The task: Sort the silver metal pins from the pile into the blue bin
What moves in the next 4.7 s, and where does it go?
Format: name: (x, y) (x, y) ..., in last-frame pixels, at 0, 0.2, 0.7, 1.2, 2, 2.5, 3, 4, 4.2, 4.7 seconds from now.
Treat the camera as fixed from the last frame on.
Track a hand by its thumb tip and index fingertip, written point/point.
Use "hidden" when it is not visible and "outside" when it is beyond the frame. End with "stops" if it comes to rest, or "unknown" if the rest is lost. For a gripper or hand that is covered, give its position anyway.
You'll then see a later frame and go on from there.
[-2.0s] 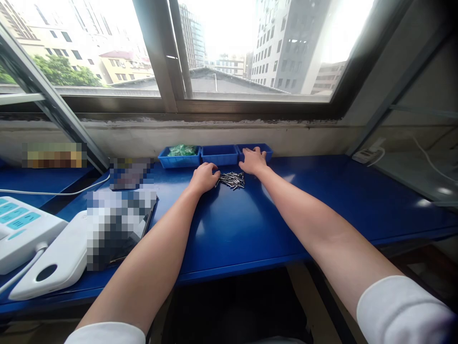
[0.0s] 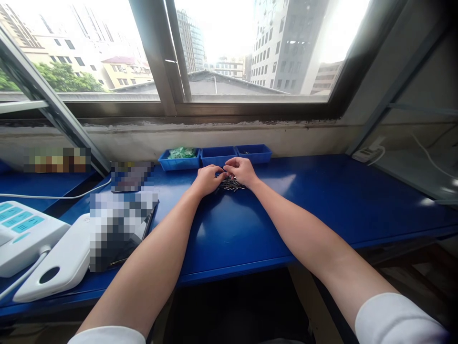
silver metal pin: hidden hidden hidden hidden hidden hidden (224, 176) (222, 167) stops
left hand: (226, 174)/(225, 175) (225, 171)/(226, 174) (220, 168)/(222, 171) (219, 174)/(215, 171) (221, 176)/(218, 174) (220, 177)/(219, 177) (221, 177)/(219, 178) (224, 172)/(224, 173) (224, 171)/(226, 172) (220, 169)/(222, 174)
right hand: (223, 167)/(225, 167) (224, 164)/(228, 162) (224, 168)/(223, 165) (228, 164)/(228, 153) (223, 169)/(223, 153) (225, 177)/(227, 175) (226, 177)/(226, 177) (223, 167)/(224, 168) (226, 165)/(227, 166) (228, 168)/(225, 164)

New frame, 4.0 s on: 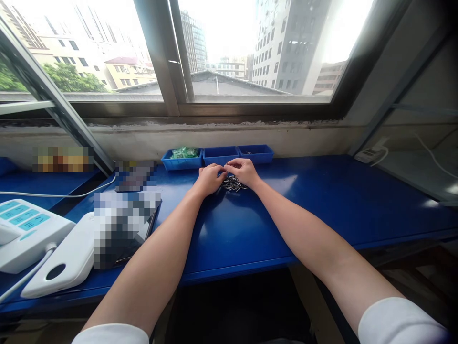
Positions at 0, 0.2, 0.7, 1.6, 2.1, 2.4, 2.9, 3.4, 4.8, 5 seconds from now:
left hand: (226, 172)/(227, 172) (226, 171)/(228, 172) (223, 169)/(224, 174) (218, 170)/(218, 170) (219, 172)/(219, 175) (222, 176)/(221, 176) (224, 174)/(224, 174) (223, 166)/(224, 169) (220, 174)/(219, 173) (221, 176)/(221, 176)
right hand: (226, 167)/(227, 168) (228, 164)/(229, 166) (230, 167)/(227, 164) (248, 166)/(256, 151) (228, 177)/(229, 175) (228, 177)/(228, 177) (228, 169)/(229, 174) (228, 164)/(229, 167) (238, 167)/(239, 162) (227, 176)/(230, 173)

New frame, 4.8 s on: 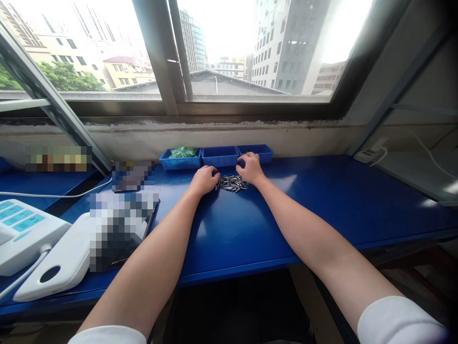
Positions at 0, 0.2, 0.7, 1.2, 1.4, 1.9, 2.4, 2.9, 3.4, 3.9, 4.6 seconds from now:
left hand: (219, 174)/(218, 173) (220, 176)/(220, 176) (223, 177)/(224, 178) (223, 173)/(224, 171) (224, 171)/(226, 169) (225, 170)/(226, 170) (224, 168)/(224, 169) (221, 165)/(219, 163) (221, 175)/(216, 171) (224, 177)/(220, 176) (226, 178)/(222, 177)
right hand: (237, 167)/(238, 162) (226, 176)/(228, 173) (227, 176)/(228, 178) (227, 170)/(226, 173) (226, 170)/(226, 172) (225, 167)/(228, 175) (225, 166)/(225, 168) (225, 166)/(223, 161) (226, 167)/(227, 153) (229, 167)/(229, 162) (226, 177)/(227, 179)

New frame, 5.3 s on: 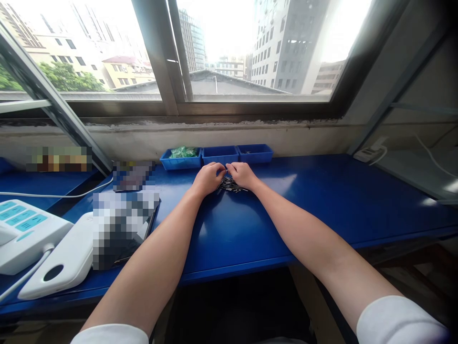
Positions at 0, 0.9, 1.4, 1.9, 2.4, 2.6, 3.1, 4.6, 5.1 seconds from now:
silver metal pin: (226, 169) (223, 170) (225, 168) (245, 147) hidden hidden hidden hidden hidden
left hand: (225, 171)/(226, 171) (223, 172)/(224, 173) (223, 169)/(224, 170) (223, 171)/(218, 164) (222, 175)/(219, 171) (222, 175)/(222, 175) (224, 176)/(225, 176) (224, 167)/(222, 163) (222, 174)/(218, 168)
right hand: (226, 165)/(229, 176) (225, 168)/(228, 173) (227, 166)/(227, 168) (243, 160)/(245, 149) (245, 165)/(249, 152) (230, 174)/(231, 167) (226, 175)/(227, 177) (227, 166)/(225, 164) (228, 165)/(229, 151)

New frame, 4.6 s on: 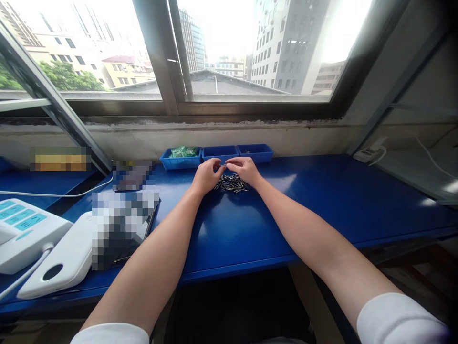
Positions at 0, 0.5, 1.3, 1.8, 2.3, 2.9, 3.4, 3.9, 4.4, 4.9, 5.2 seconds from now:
left hand: (224, 167)/(222, 163) (222, 174)/(218, 168) (223, 176)/(224, 177) (223, 175)/(223, 177) (225, 172)/(226, 167) (224, 164)/(224, 164) (225, 165)/(224, 163) (222, 165)/(223, 166) (224, 166)/(222, 163) (219, 169)/(217, 165) (221, 171)/(218, 167)
right hand: (227, 166)/(225, 164) (228, 164)/(229, 151) (228, 172)/(230, 169) (225, 175)/(225, 177) (225, 168)/(224, 163) (224, 163)/(224, 163) (225, 160)/(228, 167) (225, 163)/(224, 163) (228, 163)/(225, 161) (233, 168)/(236, 151) (226, 171)/(229, 153)

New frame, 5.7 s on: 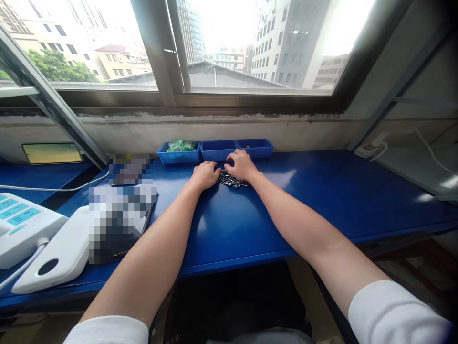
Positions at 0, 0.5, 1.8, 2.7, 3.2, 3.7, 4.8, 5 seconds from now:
silver metal pin: hidden (223, 169) (223, 160) hidden hidden hidden hidden hidden
left hand: (221, 168)/(219, 167) (221, 169)/(222, 170) (221, 162)/(222, 164) (219, 165)/(217, 163) (221, 166)/(219, 166) (221, 169)/(221, 171) (217, 160)/(218, 164) (218, 160)/(219, 163)
right hand: (226, 165)/(227, 161) (225, 168)/(224, 172) (224, 159)/(225, 163) (243, 156)/(245, 144) (236, 160)/(238, 152) (223, 173)/(223, 173) (224, 162)/(224, 164) (224, 160)/(225, 166)

